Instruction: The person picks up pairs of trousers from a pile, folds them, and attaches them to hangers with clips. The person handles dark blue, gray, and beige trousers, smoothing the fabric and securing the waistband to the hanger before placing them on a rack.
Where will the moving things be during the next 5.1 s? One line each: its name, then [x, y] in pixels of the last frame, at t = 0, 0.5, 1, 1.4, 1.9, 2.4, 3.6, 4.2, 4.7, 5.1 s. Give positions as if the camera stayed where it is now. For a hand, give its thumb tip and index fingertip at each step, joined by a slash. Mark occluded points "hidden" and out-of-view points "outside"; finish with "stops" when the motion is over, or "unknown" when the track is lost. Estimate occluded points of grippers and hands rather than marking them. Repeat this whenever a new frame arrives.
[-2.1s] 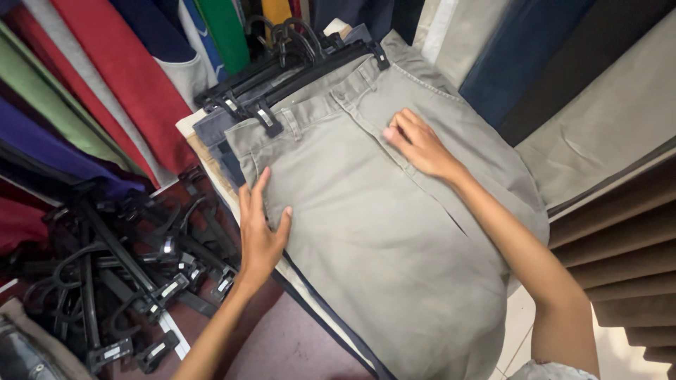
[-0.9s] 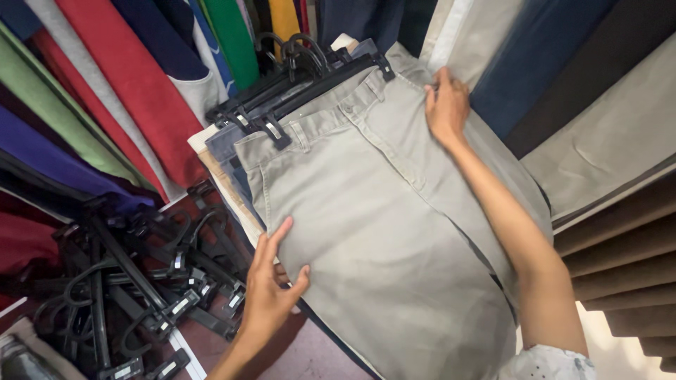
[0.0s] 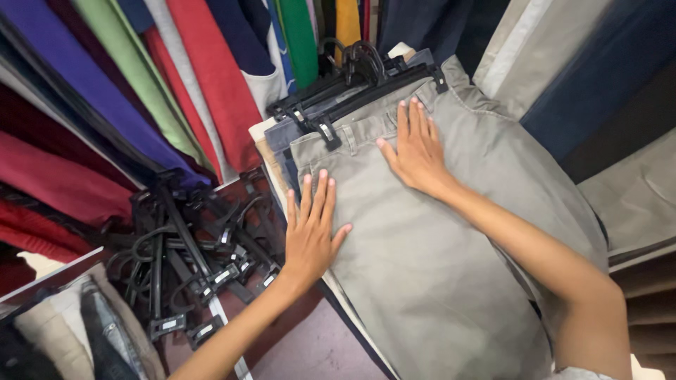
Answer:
left hand: [352, 226]/[331, 178] [330, 269]/[307, 221] [274, 323]/[235, 278] outside/[134, 359] outside outside outside outside outside outside
right hand: [382, 144]/[405, 104] [377, 163]/[400, 121] [329, 230]/[337, 181] [259, 296]/[244, 245] outside/[94, 370] outside outside outside outside outside

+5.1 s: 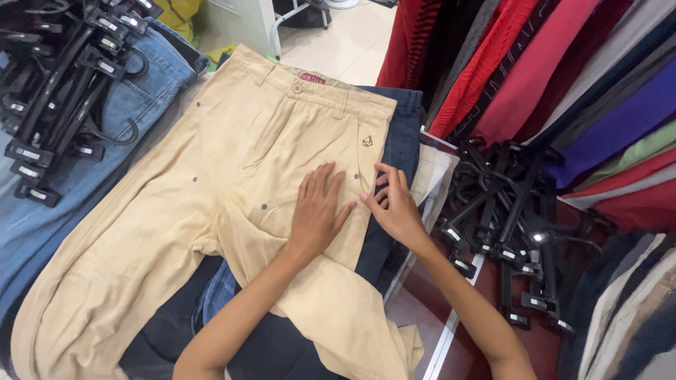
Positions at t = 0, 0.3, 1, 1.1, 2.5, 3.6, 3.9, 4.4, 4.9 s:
beige trousers: [232, 196] [232, 196] [232, 196] [232, 196] [246, 217] [307, 195] [306, 196] [307, 197] [295, 199]
left hand: [353, 204]/[340, 171] [353, 205]/[339, 171] [352, 206]/[336, 176] [352, 207]/[335, 177] [263, 250]/[215, 236] [301, 233]/[288, 206] [262, 240]/[255, 213] [155, 274]/[117, 267] [147, 285]/[140, 286]
right hand: [362, 196]/[377, 165] [365, 194]/[379, 165] [369, 192]/[381, 172] [369, 192]/[381, 174] [372, 207]/[362, 191] [437, 158]/[441, 169] [410, 189]/[418, 187] [332, 307]/[338, 280] [327, 298]/[333, 291]

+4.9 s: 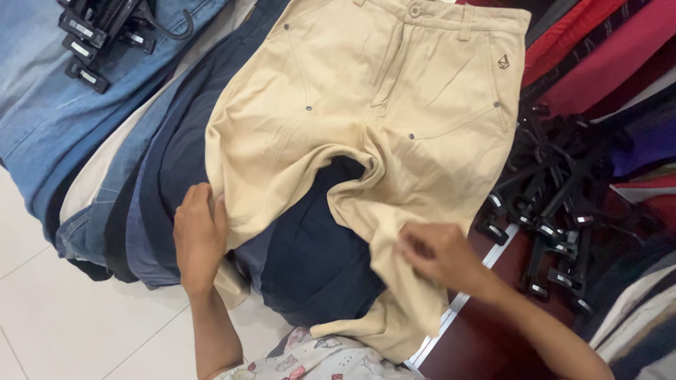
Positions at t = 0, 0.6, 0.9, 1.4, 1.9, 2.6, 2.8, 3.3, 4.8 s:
beige trousers: [368, 139] [388, 139] [381, 144] [380, 136] [381, 135] [386, 131] [391, 126] [381, 116] [411, 148]
left hand: [221, 196]/[213, 195] [357, 98]/[339, 90] [347, 133]/[338, 114] [300, 230]/[285, 189] [303, 197]/[290, 193] [350, 219]/[356, 175] [345, 203]/[355, 111] [336, 84]/[298, 35] [355, 90]/[352, 69]
right hand: [397, 247]/[403, 242] [447, 113]/[455, 117] [443, 142]/[454, 139] [421, 276]/[381, 269] [403, 322]/[380, 303] [508, 173]/[502, 180] [616, 122]/[557, 111] [491, 126]/[520, 90] [524, 171]/[515, 153]

